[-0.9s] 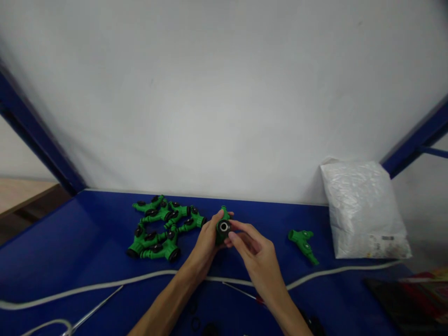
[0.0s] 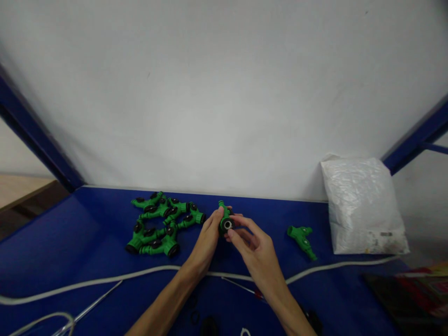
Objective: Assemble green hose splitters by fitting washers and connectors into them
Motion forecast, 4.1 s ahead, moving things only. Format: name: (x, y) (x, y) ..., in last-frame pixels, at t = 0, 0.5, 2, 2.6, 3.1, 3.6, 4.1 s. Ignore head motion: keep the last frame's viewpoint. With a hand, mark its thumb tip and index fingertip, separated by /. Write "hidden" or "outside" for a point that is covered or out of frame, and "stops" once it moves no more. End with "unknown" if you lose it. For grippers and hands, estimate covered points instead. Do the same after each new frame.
green hose splitter with black collar: (225, 219) (235, 221) (242, 221) (239, 218) (239, 221) (244, 215) (225, 222)
left hand: (223, 209)/(231, 210) (229, 216)/(241, 218) (236, 219)/(240, 207) (239, 224)/(242, 214) (237, 231)/(240, 225) (234, 214)/(240, 207) (221, 209)/(233, 212)
right hand: (229, 232)/(229, 221) (234, 229)/(234, 214) (241, 229)/(236, 215) (242, 227)/(233, 214) (243, 229)/(231, 218) (240, 224)/(240, 210) (234, 232)/(224, 216)

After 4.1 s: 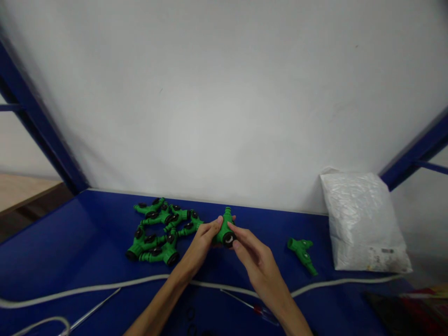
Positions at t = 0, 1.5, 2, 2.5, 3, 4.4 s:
green hose splitter with black collar: (226, 231) (231, 241) (232, 227) (231, 226) (231, 225) (230, 231)
left hand: (223, 217)/(235, 221) (231, 226)/(228, 245) (232, 221)/(238, 221) (228, 222)/(231, 219) (230, 224)/(233, 220) (232, 224)/(231, 226)
right hand: (235, 241)/(226, 225) (231, 246)/(234, 244) (238, 235)/(234, 225) (235, 236)/(235, 226) (238, 237)/(236, 227) (233, 241)/(236, 244)

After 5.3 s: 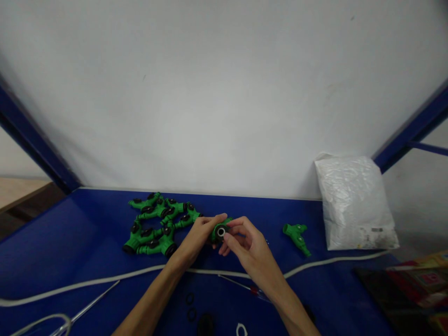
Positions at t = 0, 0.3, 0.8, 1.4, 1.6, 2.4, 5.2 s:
green hose splitter with black collar: (221, 231) (221, 234) (224, 229) (226, 218) (225, 218) (232, 222) (195, 229)
left hand: (226, 213)/(224, 236) (229, 217)/(229, 233) (228, 215)/(228, 230) (224, 209)/(228, 214) (225, 210)/(228, 212) (230, 224)/(238, 222) unknown
right hand: (224, 233)/(228, 232) (223, 235)/(226, 232) (225, 234)/(228, 233) (230, 226)/(232, 226) (230, 226)/(231, 225) (228, 231)/(226, 221) (276, 326)/(278, 310)

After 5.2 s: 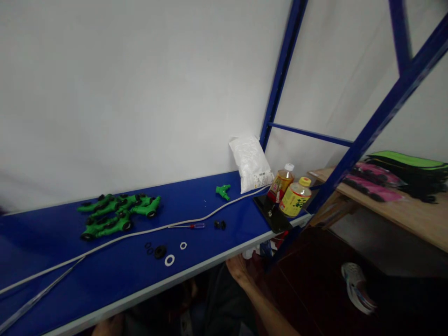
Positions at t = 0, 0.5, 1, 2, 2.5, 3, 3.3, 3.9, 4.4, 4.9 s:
green Y-shaped hose splitter body: (223, 191) (223, 191) (223, 191) (223, 191) (223, 191) (216, 193) (181, 199) (173, 199) (166, 200) (166, 204)
right hand: (221, 252)/(223, 244) (235, 300)/(236, 279) (226, 312)/(232, 280) unknown

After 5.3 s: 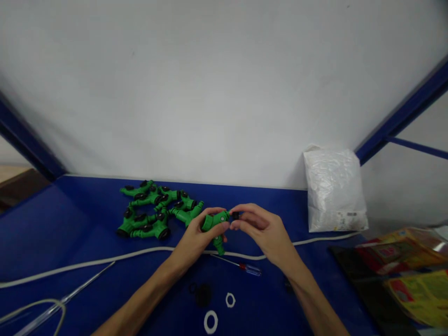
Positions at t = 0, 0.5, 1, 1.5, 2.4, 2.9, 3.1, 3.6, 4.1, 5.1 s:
green Y-shaped hose splitter body: (216, 225) (213, 223) (210, 220) (213, 219) (215, 221) (213, 219) (213, 221) (215, 222) (211, 221) (210, 214)
small black valve knob: (234, 217) (232, 216) (229, 217) (225, 220) (225, 223) (223, 223) (222, 223) (222, 224) (220, 222) (217, 218)
red-handled screwdriver: (236, 264) (236, 264) (236, 264) (236, 264) (236, 264) (236, 264) (236, 264) (236, 264) (236, 264) (250, 234)
left hand: (230, 222)/(226, 214) (222, 219)/(216, 214) (222, 222)/(219, 215) (222, 219)/(222, 225) (219, 216)/(220, 224) (215, 215)/(213, 214) (215, 215)/(213, 215) (215, 216)/(218, 225) (227, 221)/(225, 220) (215, 210)/(218, 210)
right hand: (235, 224)/(234, 214) (233, 218)/(231, 211) (233, 216)/(230, 214) (225, 226)/(223, 219) (226, 228)/(221, 218) (225, 227)/(218, 219) (224, 227)/(218, 216) (225, 226)/(217, 222) (225, 223)/(219, 221) (271, 256)/(247, 243)

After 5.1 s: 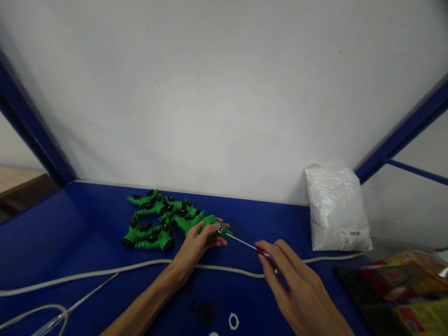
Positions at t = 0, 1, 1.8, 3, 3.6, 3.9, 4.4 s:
red-handled screwdriver: (255, 248) (241, 243) (241, 240) (240, 240) (240, 240) (239, 241) (239, 243)
right hand: (277, 273)/(253, 257) (255, 259)/(241, 248) (271, 247)/(247, 238) (253, 249)/(239, 235) (256, 250)/(240, 236) (260, 250)/(239, 240) (258, 257)/(237, 238)

